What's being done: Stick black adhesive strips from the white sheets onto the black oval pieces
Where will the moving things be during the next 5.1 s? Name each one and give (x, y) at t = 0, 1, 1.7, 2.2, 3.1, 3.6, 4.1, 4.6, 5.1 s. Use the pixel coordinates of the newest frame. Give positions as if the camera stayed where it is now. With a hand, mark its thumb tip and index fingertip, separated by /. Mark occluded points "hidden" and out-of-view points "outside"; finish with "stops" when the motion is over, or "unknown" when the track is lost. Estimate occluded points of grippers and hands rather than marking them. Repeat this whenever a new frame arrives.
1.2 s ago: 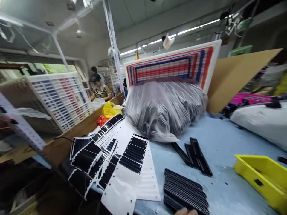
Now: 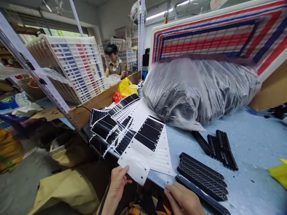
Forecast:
white backing sheet with black strips: (143, 146) (151, 167) (158, 163) (147, 147) stops
black adhesive strip: (145, 142) (149, 172) (152, 155) (206, 156) (195, 178) (193, 179) (233, 194) (217, 195) (207, 179)
left hand: (130, 164)/(131, 168) (140, 170)/(141, 171) (153, 166)/(154, 167) (139, 138)/(140, 135) (195, 162)/(187, 166) (196, 166)/(190, 169) (182, 180)/(186, 177) (180, 175)/(183, 171) (181, 173)/(183, 170)

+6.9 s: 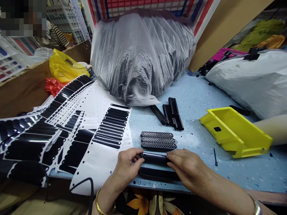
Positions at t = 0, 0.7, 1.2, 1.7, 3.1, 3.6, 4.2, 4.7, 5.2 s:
black adhesive strip: (156, 156) (155, 157) (155, 157) (155, 158) (158, 159) (158, 160) (159, 160) (162, 160) (161, 161)
black oval lattice piece: (156, 159) (155, 159) (155, 160) (155, 160) (158, 162) (159, 162) (159, 162) (163, 163) (162, 163)
left hand: (141, 158)/(145, 152) (140, 159)/(145, 152) (141, 158)/(145, 153) (141, 152)/(145, 154) (146, 154)/(147, 157) stops
right hand: (171, 160)/(166, 164) (170, 160)/(165, 165) (170, 161)/(167, 167) (171, 162)/(169, 169) (171, 163)/(165, 164) (169, 163)/(165, 163) (170, 163)/(163, 160) (178, 158)/(170, 155) (179, 157)/(178, 167)

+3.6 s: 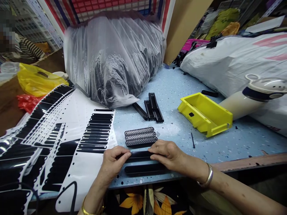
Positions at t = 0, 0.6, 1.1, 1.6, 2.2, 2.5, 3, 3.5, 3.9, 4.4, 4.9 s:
white backing sheet with black strips: (89, 155) (89, 155) (89, 155) (89, 155) (89, 155) (89, 155) (89, 155) (96, 157) (94, 176) (99, 181) (101, 173)
black adhesive strip: (91, 150) (91, 150) (91, 150) (91, 150) (91, 150) (91, 150) (91, 150) (96, 149) (93, 187) (93, 197) (93, 189)
left hand: (129, 153)/(131, 155) (129, 153)/(131, 155) (129, 153)/(132, 155) (129, 153)/(131, 154) (132, 153)/(135, 151) (136, 157)/(139, 153) (111, 157)/(113, 149) (69, 189)/(66, 190) (69, 210)/(73, 206) (73, 201)/(79, 198) (82, 196)/(87, 189)
right hand: (150, 155)/(147, 156) (151, 156)/(146, 153) (157, 149)/(151, 148) (158, 147)/(160, 157) (152, 145)/(162, 157) (141, 150)/(152, 151) (168, 140)/(167, 146) (105, 185)/(98, 190) (101, 177)/(94, 180) (100, 187)/(93, 192) (92, 200)/(83, 190)

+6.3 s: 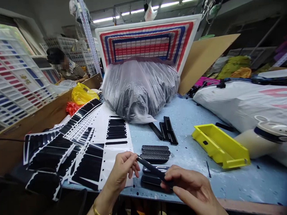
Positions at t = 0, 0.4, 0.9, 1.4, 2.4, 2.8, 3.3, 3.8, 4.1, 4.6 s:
black adhesive strip: (152, 169) (158, 159) (168, 153) (167, 167) (158, 162) stops
left hand: (139, 154)/(137, 162) (146, 150)/(142, 156) (144, 155)/(142, 157) (144, 165)/(145, 165) (146, 162)/(149, 158) stops
right hand: (170, 184)/(165, 182) (178, 164)/(174, 158) (177, 159)/(172, 159) (174, 170)/(171, 171) (171, 163)/(166, 159) (169, 161)/(165, 161) (169, 161)/(166, 165) (169, 162)/(167, 167) (169, 162)/(167, 167) (170, 161)/(164, 160)

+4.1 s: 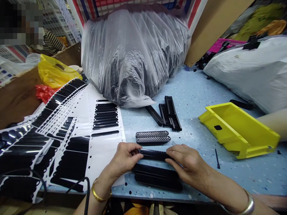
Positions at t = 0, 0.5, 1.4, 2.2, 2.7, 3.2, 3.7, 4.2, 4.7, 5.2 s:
black oval lattice piece: (154, 156) (156, 157) (154, 156) (154, 156) (155, 157) (157, 157) (158, 158) (160, 159) (162, 159) (162, 159)
left hand: (141, 155)/(145, 152) (141, 155)/(144, 150) (141, 155)/(144, 151) (142, 156)/(144, 150) (142, 149)/(144, 152) (144, 149)/(144, 152) (144, 148)/(142, 155) (149, 150)/(146, 155) (148, 150)/(145, 155) (152, 153)/(144, 156)
right hand: (170, 156)/(167, 161) (172, 156)/(165, 155) (170, 156)/(165, 159) (170, 157)/(167, 161) (169, 158)/(168, 164) (169, 158)/(168, 163) (168, 158)/(165, 157) (168, 158)/(164, 157) stops

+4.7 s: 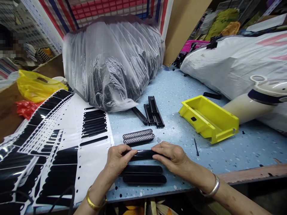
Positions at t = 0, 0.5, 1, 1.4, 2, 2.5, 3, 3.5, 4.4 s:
left hand: (135, 150)/(133, 155) (139, 152)/(132, 156) (138, 148)/(130, 157) (142, 157)/(136, 149) (141, 155)/(143, 157) (132, 150)/(135, 147) (131, 150)/(136, 151) stops

